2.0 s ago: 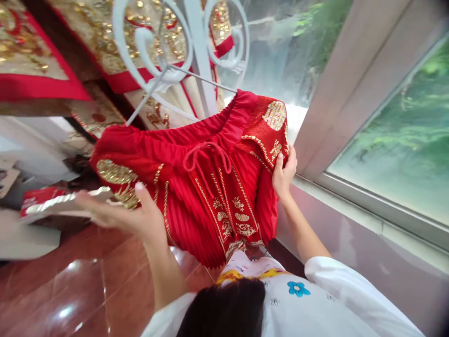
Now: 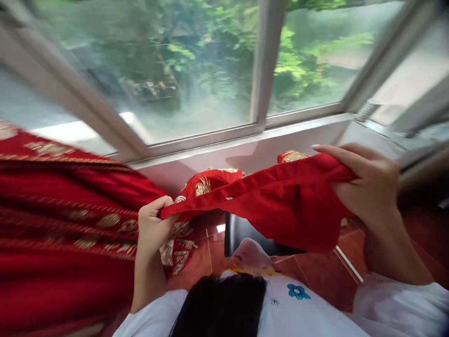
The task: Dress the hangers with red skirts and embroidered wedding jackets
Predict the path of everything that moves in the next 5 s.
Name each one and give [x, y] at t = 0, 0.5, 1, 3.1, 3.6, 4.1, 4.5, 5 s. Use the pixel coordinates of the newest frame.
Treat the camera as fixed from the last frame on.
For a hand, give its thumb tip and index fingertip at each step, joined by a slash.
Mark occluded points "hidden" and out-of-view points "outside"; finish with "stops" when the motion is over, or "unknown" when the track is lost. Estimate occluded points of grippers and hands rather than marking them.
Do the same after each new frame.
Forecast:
red jacket with gold embroidery: [270, 198] outside outside outside outside outside outside outside
right hand: [333, 172]/[310, 151] [136, 241]/[116, 243] unknown

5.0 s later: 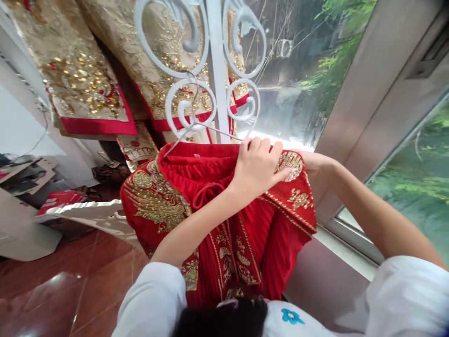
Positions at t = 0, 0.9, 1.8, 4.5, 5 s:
red jacket with gold embroidery: [182, 201] [205, 173] [210, 177] [217, 211] [217, 210]

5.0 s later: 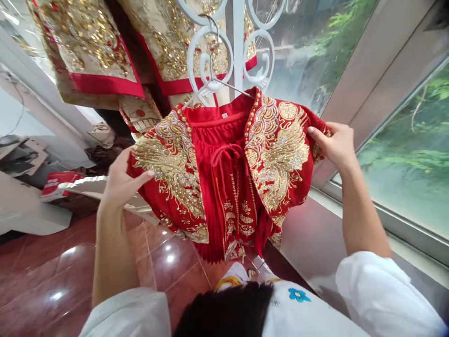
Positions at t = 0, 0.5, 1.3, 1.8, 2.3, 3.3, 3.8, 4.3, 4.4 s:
red jacket with gold embroidery: [232, 168] [231, 174] [224, 169] [233, 166] [230, 161] [230, 154] [228, 152] [229, 155] [230, 156]
left hand: [159, 168]/[149, 147] [152, 184]/[138, 179] [240, 160]/[239, 170] [232, 179]/[234, 181] [227, 185]/[223, 184] [231, 221]/[229, 225] [236, 203]/[237, 198] [201, 242]/[204, 240] [197, 240]/[202, 239]
right hand: [304, 130]/[311, 142] [307, 161]/[310, 158] [246, 163]/[248, 167] [235, 173]/[241, 176] [231, 178]/[233, 176] [242, 208]/[253, 216] [231, 194]/[232, 195] unknown

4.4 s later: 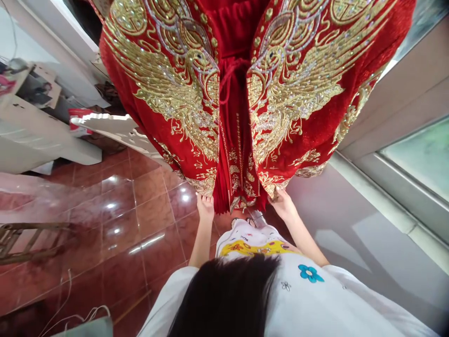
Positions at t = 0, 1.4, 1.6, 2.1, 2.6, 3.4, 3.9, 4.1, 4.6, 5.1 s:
red jacket with gold embroidery: [246, 103] [240, 113] [239, 112] [237, 108] [237, 108] [239, 111] [238, 109] [240, 109] [240, 106] [243, 102]
left hand: [200, 192]/[205, 191] [238, 201]/[232, 196] [247, 199]/[237, 192] [250, 195]/[242, 187] [249, 195]/[236, 185] [248, 200]/[235, 187] [245, 199]/[231, 188] [244, 199]/[233, 188] [242, 198]/[230, 188] [239, 194]/[228, 185]
right hand: [274, 189]/[276, 187] [262, 201]/[266, 197] [256, 197]/[261, 194] [257, 198]/[262, 193] [255, 202]/[259, 190] [251, 196]/[255, 190] [250, 197]/[255, 191] [249, 195]/[253, 189] [250, 200]/[244, 191] [243, 195]/[237, 188]

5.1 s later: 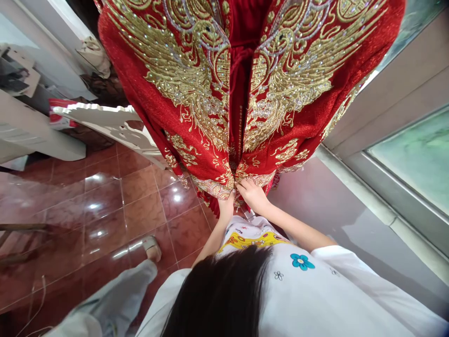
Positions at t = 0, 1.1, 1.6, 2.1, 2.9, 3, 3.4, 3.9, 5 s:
red jacket with gold embroidery: [242, 98] [244, 99] [242, 104] [237, 107] [237, 108] [236, 108] [236, 111] [236, 113] [235, 114]
left hand: [236, 189]/[224, 181] [226, 189]/[222, 187] [231, 191]/[227, 191] [240, 190]/[230, 183] [238, 187]/[220, 179] [238, 187]/[220, 179] [239, 190]/[223, 180] [235, 186]/[220, 178] [233, 183]/[244, 187]
right hand: [241, 190]/[234, 184] [240, 188]/[239, 190] [265, 184]/[273, 181] [249, 197]/[251, 188] [248, 193]/[253, 181] [248, 193]/[254, 181] [246, 187]/[252, 181] [244, 187]/[246, 181] [251, 188]/[255, 180]

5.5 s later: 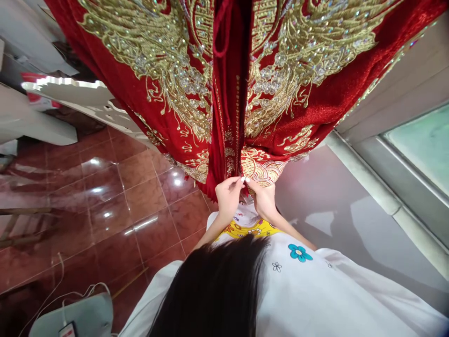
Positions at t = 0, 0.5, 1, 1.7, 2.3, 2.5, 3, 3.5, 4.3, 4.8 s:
red jacket with gold embroidery: [235, 89] [234, 93] [236, 85] [235, 90] [234, 90] [234, 91] [233, 89] [237, 81] [240, 66] [239, 80]
left hand: [243, 178]/[244, 179] [244, 184]/[243, 190] [201, 173]/[201, 177] [235, 179]/[224, 168] unknown
right hand: [248, 178]/[252, 172] [244, 180]/[248, 177] [245, 182]/[251, 176] [244, 182]/[247, 176] [243, 180]/[245, 180] [243, 179]/[245, 180] [240, 175]/[243, 177] [235, 180]/[237, 188] [225, 177]/[228, 181] [240, 185]/[241, 185]

